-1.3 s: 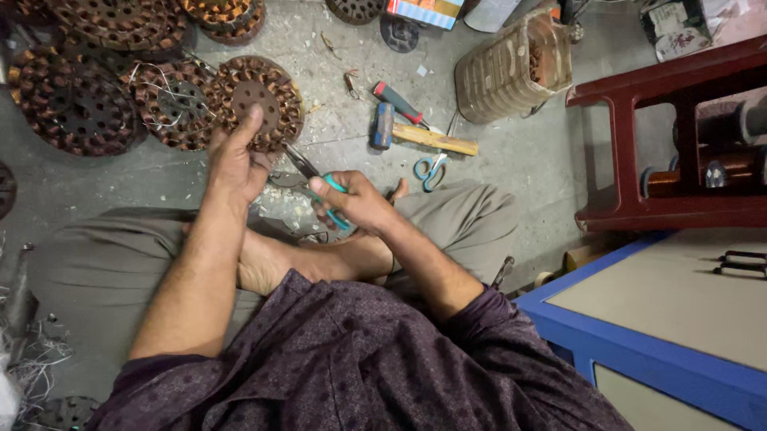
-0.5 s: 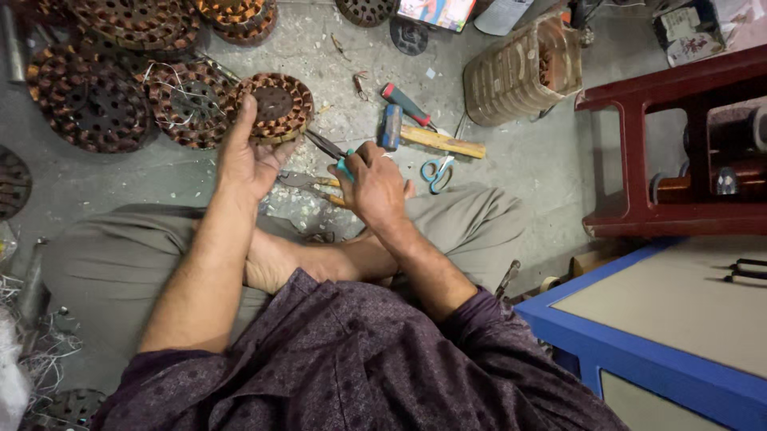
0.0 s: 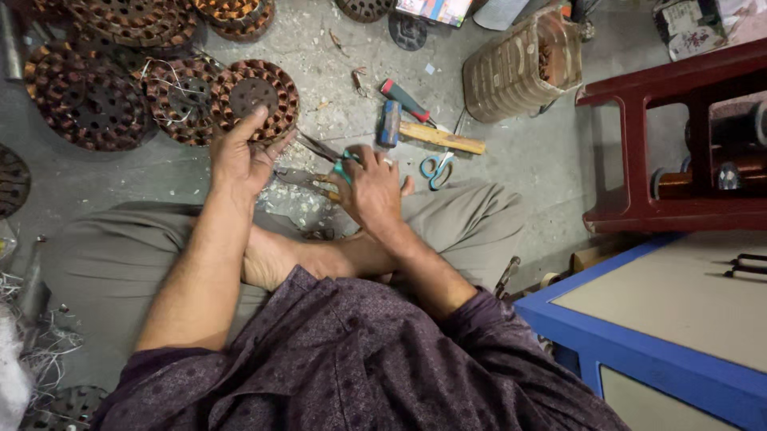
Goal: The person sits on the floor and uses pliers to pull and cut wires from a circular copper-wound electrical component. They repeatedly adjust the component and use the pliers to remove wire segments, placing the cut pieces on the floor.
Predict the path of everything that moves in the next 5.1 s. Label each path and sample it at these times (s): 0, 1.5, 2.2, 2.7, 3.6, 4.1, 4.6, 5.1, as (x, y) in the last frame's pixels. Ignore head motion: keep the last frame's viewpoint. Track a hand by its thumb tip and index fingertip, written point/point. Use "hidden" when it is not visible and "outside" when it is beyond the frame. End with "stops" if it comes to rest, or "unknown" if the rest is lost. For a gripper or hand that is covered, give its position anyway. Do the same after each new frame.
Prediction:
round copper-wound stator: (254, 102) (268, 101) (278, 106) (273, 102) (288, 124) (270, 109) (263, 100) (278, 102)
teal-handled needle-nose pliers: (336, 160) (342, 168) (329, 176) (319, 175) (444, 145) (546, 100) (333, 162) (330, 181)
left hand: (261, 113)/(249, 91) (277, 119)/(248, 93) (287, 127)/(260, 89) (281, 126)/(267, 96) (300, 134)/(268, 111) (272, 119)/(263, 100) (273, 116)/(251, 97) (285, 125)/(270, 93)
right hand: (333, 178)/(346, 167) (337, 181)/(343, 182) (332, 176)/(332, 199) (338, 172)/(320, 194) (452, 169)/(464, 134) (535, 117)/(555, 111) (330, 176)/(340, 183) (347, 173)/(338, 201)

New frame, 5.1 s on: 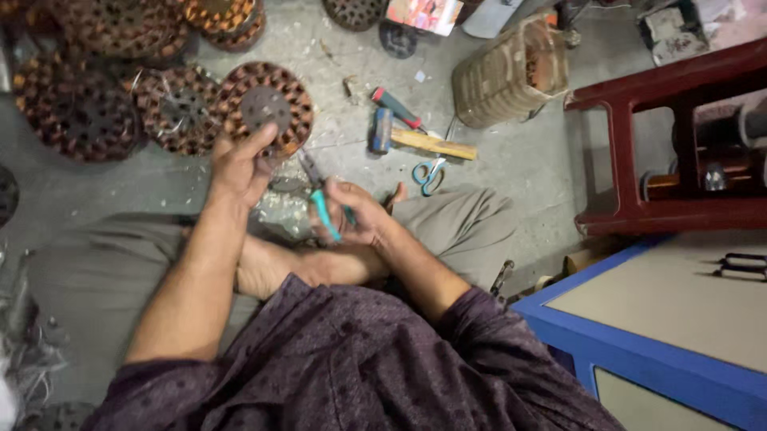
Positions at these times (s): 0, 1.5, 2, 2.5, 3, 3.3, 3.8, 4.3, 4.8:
round copper-wound stator: (264, 108) (259, 120) (254, 112) (256, 105) (268, 108) (272, 109) (291, 125) stops
teal-handled needle-nose pliers: (318, 187) (567, 88) (401, 157) (324, 171) (320, 179) (317, 181) (331, 183) (350, 193) (335, 189)
left hand: (271, 131)/(256, 99) (255, 124)/(248, 116) (261, 126)/(249, 106) (264, 123)/(245, 112) (275, 128)/(261, 104) (275, 130)/(257, 103) (296, 139)/(271, 129) (298, 139)/(286, 116) (295, 137)/(276, 130)
right hand: (335, 178)/(326, 206) (556, 104)/(565, 98) (400, 170)/(397, 175) (321, 185)/(329, 192) (328, 178)/(319, 199) (334, 172)/(318, 199) (334, 193)/(347, 190) (344, 206)/(361, 208) (328, 201)/(342, 200)

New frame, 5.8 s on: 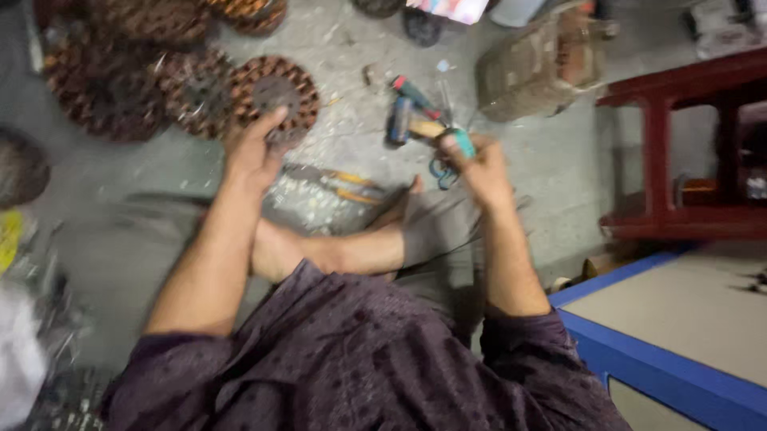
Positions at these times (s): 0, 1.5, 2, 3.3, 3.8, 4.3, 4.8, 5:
round copper-wound stator: (274, 98) (304, 114) (295, 114) (284, 100) (296, 110) (293, 117) (277, 99) (277, 102)
teal-handled needle-nose pliers: (453, 132) (356, 170) (587, 91) (349, 159) (348, 167) (466, 138) (575, 94) (457, 136)
left hand: (284, 116)/(259, 85) (311, 128)/(292, 113) (296, 126)/(285, 96) (295, 117)/(277, 90) (301, 116)/(284, 93) (302, 120)/(284, 103) (272, 103)/(272, 99) (282, 113)/(261, 96)
right hand: (446, 142)/(444, 149) (349, 177)/(367, 174) (567, 113)/(586, 101) (339, 168)/(349, 183) (339, 175)/(355, 181) (471, 161)/(480, 136) (561, 118)/(573, 114) (446, 147)/(447, 145)

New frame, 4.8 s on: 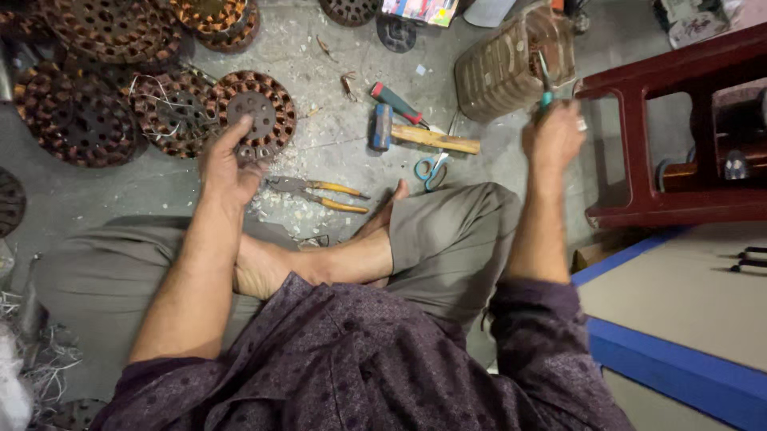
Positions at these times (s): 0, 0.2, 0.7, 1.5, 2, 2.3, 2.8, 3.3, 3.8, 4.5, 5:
round copper-wound stator: (252, 114) (252, 116) (260, 115) (279, 126) (306, 133) (269, 126) (255, 116) (251, 114) (249, 111) (264, 116) (276, 124)
teal-handled needle-nose pliers: (548, 91) (435, 139) (332, 171) (328, 192) (331, 197) (486, 123) (534, 98) (337, 165) (334, 164) (339, 169) (331, 194)
left hand: (247, 118)/(247, 113) (257, 127)/(236, 111) (266, 130)/(228, 119) (282, 135)/(263, 100) (310, 150)/(287, 127) (275, 132)/(253, 114) (260, 123)/(239, 108) (258, 120)/(233, 108) (257, 122)/(229, 105) (276, 132)/(253, 101) (276, 137)/(259, 108)
right hand: (537, 114)/(547, 110) (425, 150)/(426, 149) (328, 187)/(346, 192) (341, 179)/(337, 211) (333, 208)/(347, 206) (479, 137)/(488, 126) (521, 110)/(537, 110) (333, 180)/(343, 187) (327, 181)/(347, 185) (333, 182)/(350, 194) (345, 182)/(350, 215)

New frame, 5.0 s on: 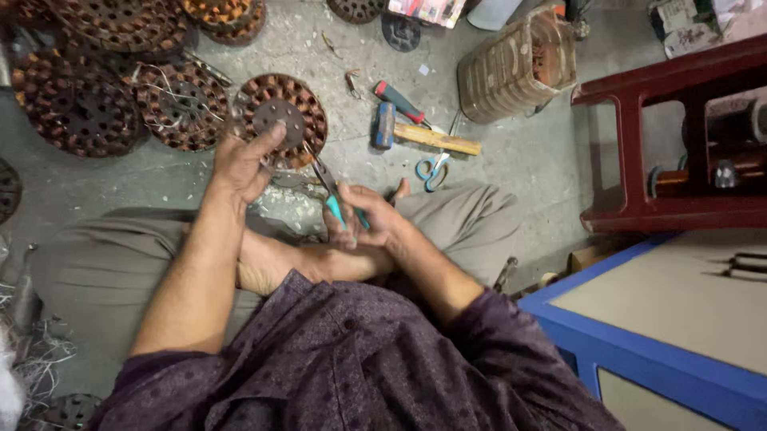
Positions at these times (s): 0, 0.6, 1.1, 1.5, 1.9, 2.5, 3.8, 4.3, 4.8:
round copper-wound stator: (279, 120) (292, 121) (248, 111) (230, 97) (212, 98) (194, 95) (228, 103) (241, 100) (234, 98)
teal-handled needle-nose pliers: (332, 192) (337, 178) (568, 86) (495, 122) (362, 164) stops
left hand: (279, 133)/(263, 103) (302, 134)/(281, 114) (251, 111)/(229, 96) (217, 102)/(219, 91) (213, 104)/(208, 98) (191, 98)/(192, 92) (225, 102)/(215, 94) (242, 102)/(219, 90) (243, 105)/(220, 88)
right hand: (347, 180)/(351, 212) (335, 188)/(350, 186) (554, 103)/(566, 105) (484, 136)/(492, 132) (353, 180)/(373, 169) (267, 138)/(266, 122) (532, 65)/(527, 52) (532, 51)/(534, 41) (501, 61)/(512, 60)

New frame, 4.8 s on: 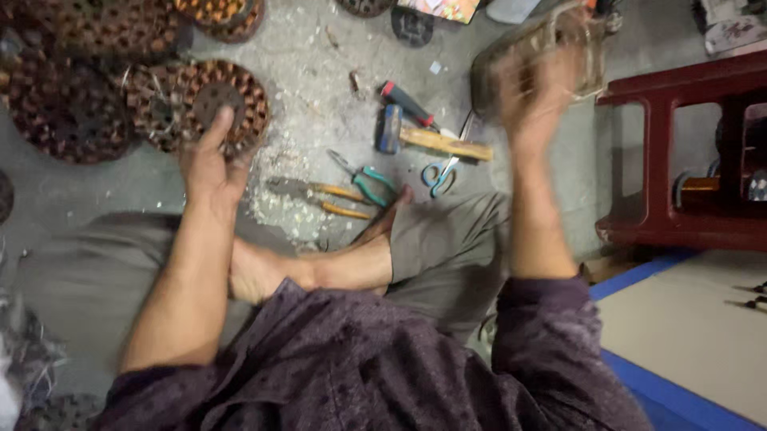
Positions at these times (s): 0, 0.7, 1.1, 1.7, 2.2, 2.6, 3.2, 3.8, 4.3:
round copper-wound stator: (221, 105) (220, 111) (228, 115) (241, 115) (245, 116) (251, 117) (240, 120) (246, 116) (253, 118)
teal-handled needle-nose pliers: (358, 175) (355, 172) (339, 180) (306, 162) (298, 168) (401, 136) (594, 104) (326, 183) (318, 185)
left hand: (230, 114)/(207, 94) (223, 119)/(206, 100) (233, 125)/(213, 102) (242, 120)/(219, 109) (248, 120)/(226, 110) (252, 125)/(230, 108) (246, 133)/(228, 111) (253, 131)/(230, 112) (264, 135)/(243, 108)
right hand: (509, 68)/(521, 68) (366, 183)/(371, 177) (332, 195)/(349, 193) (318, 180)/(312, 159) (290, 187)/(313, 183) (402, 149)/(393, 169) (591, 125)/(598, 116) (323, 194)/(328, 198) (318, 187)/(322, 207)

